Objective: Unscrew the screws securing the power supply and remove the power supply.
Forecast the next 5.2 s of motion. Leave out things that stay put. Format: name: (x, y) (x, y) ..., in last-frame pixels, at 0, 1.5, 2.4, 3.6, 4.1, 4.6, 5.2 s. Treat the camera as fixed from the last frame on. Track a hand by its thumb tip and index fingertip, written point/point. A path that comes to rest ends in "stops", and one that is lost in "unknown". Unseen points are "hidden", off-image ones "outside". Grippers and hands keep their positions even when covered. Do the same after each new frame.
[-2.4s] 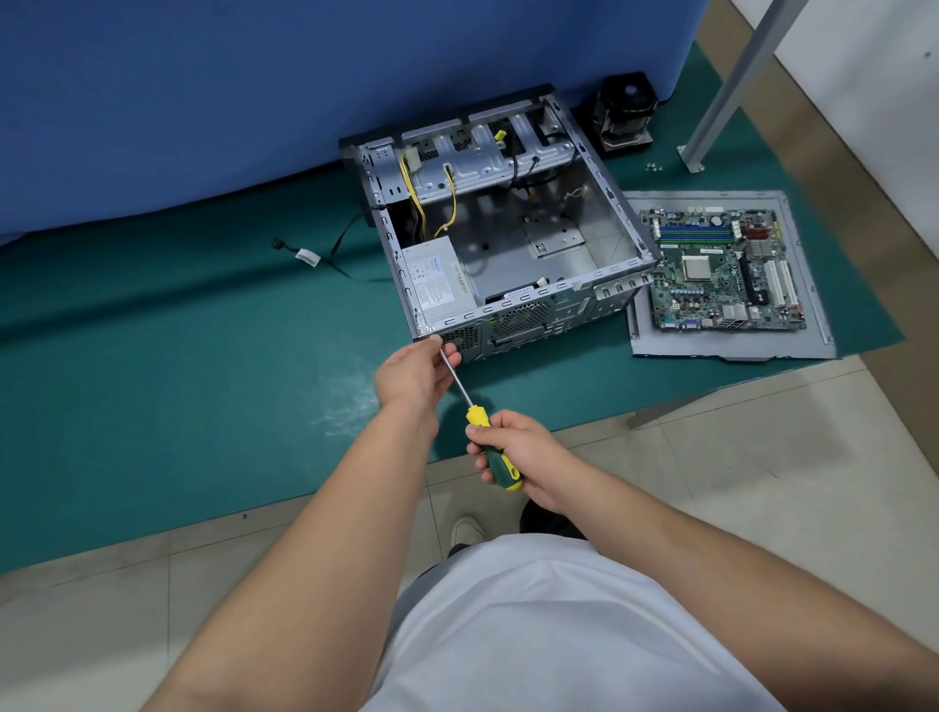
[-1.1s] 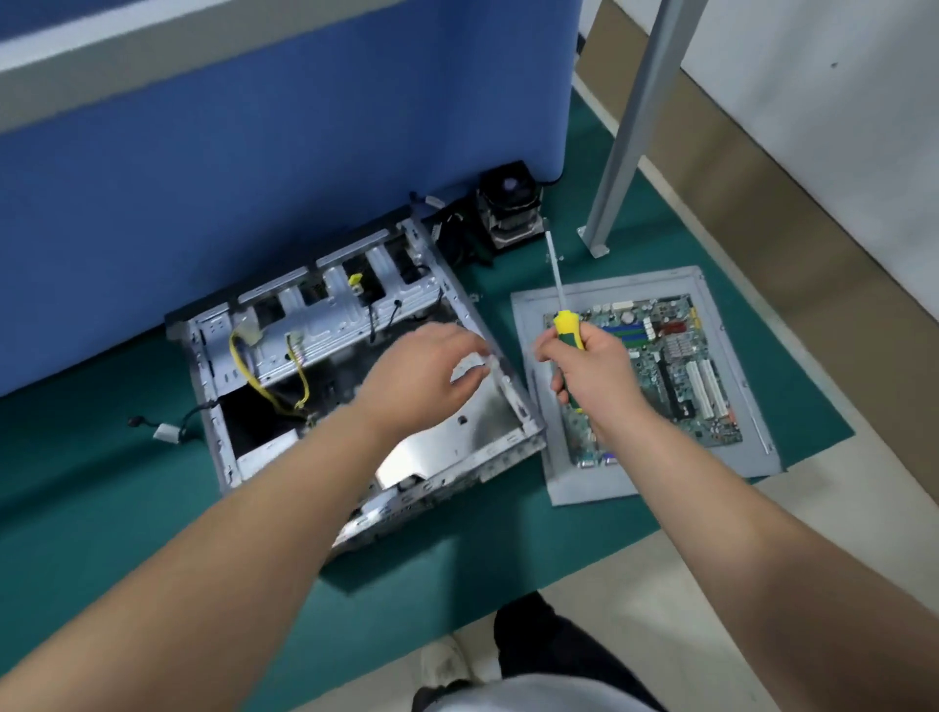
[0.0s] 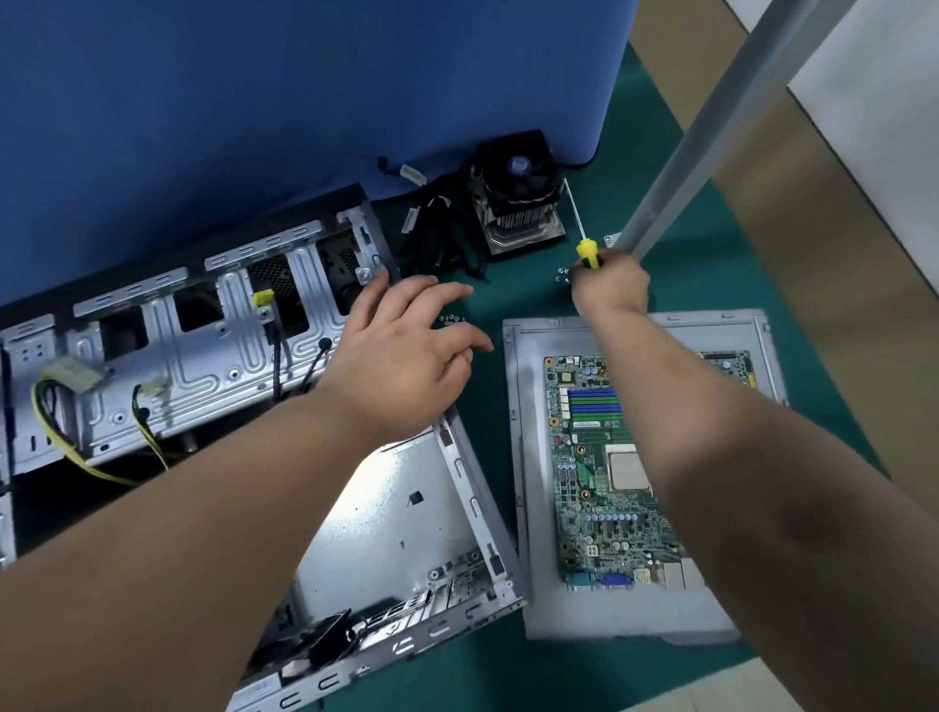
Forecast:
yellow and green screwdriver: (588, 252) (497, 466) hidden hidden hidden hidden hidden
gray power supply with yellow and black cables: (47, 685) (47, 685) (47, 685) (25, 687) (6, 699) (14, 673) (19, 678)
left hand: (462, 340)/(487, 337) (346, 564)/(367, 485) outside/(47, 681) outside/(35, 688) outside/(37, 601) (45, 689)/(44, 591) (51, 677)/(36, 599)
right hand: (587, 267)/(583, 271) (522, 481)/(517, 470) outside/(166, 692) outside/(178, 703) (91, 576)/(176, 494) (38, 507)/(64, 488) (23, 506)/(25, 523)

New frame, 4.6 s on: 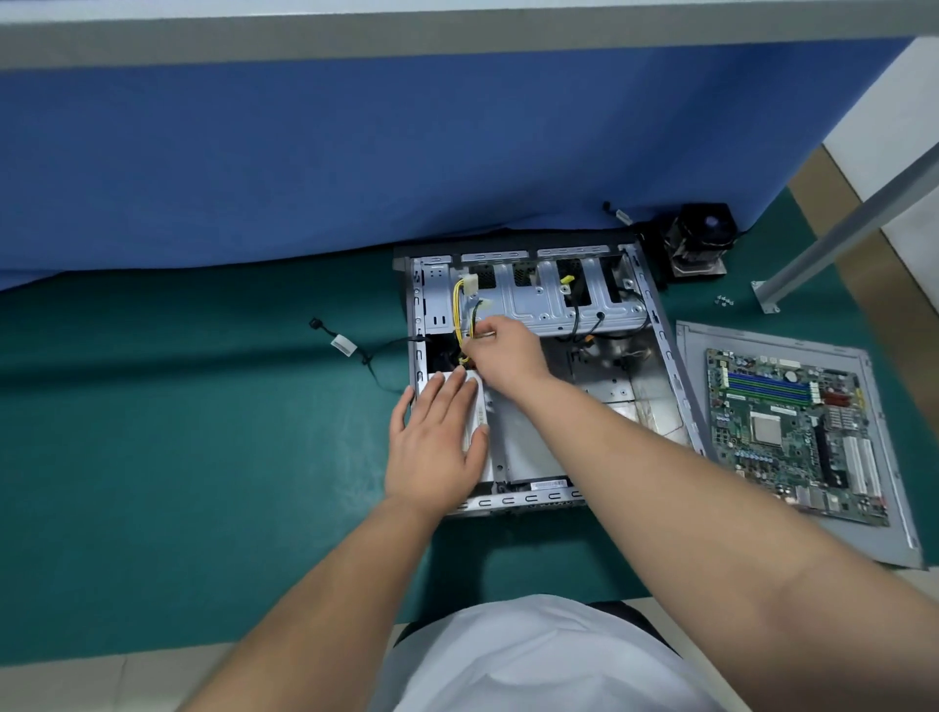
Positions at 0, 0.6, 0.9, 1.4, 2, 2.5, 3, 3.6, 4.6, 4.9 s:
gray power supply with yellow and black cables: (458, 415) (454, 421) (458, 420) (460, 424) (458, 422) (454, 415) (452, 408) (497, 399) (651, 336) (764, 304)
left hand: (478, 425)/(468, 382) (478, 422)/(458, 387) (478, 435)/(464, 392) (467, 487)/(472, 389) (458, 441)/(440, 373) (427, 415)/(416, 372) (427, 417)/(416, 373) (435, 422)/(420, 376) (673, 331)/(596, 286) (760, 296)/(715, 292)
right hand: (467, 339)/(470, 336) (469, 334)/(473, 341) (503, 386)/(491, 383) (481, 440)/(492, 421) (466, 436)/(485, 407) (468, 484)/(469, 397) (474, 470)/(470, 407) (508, 461)/(529, 402) (792, 277)/(773, 263) (876, 315)/(862, 296)

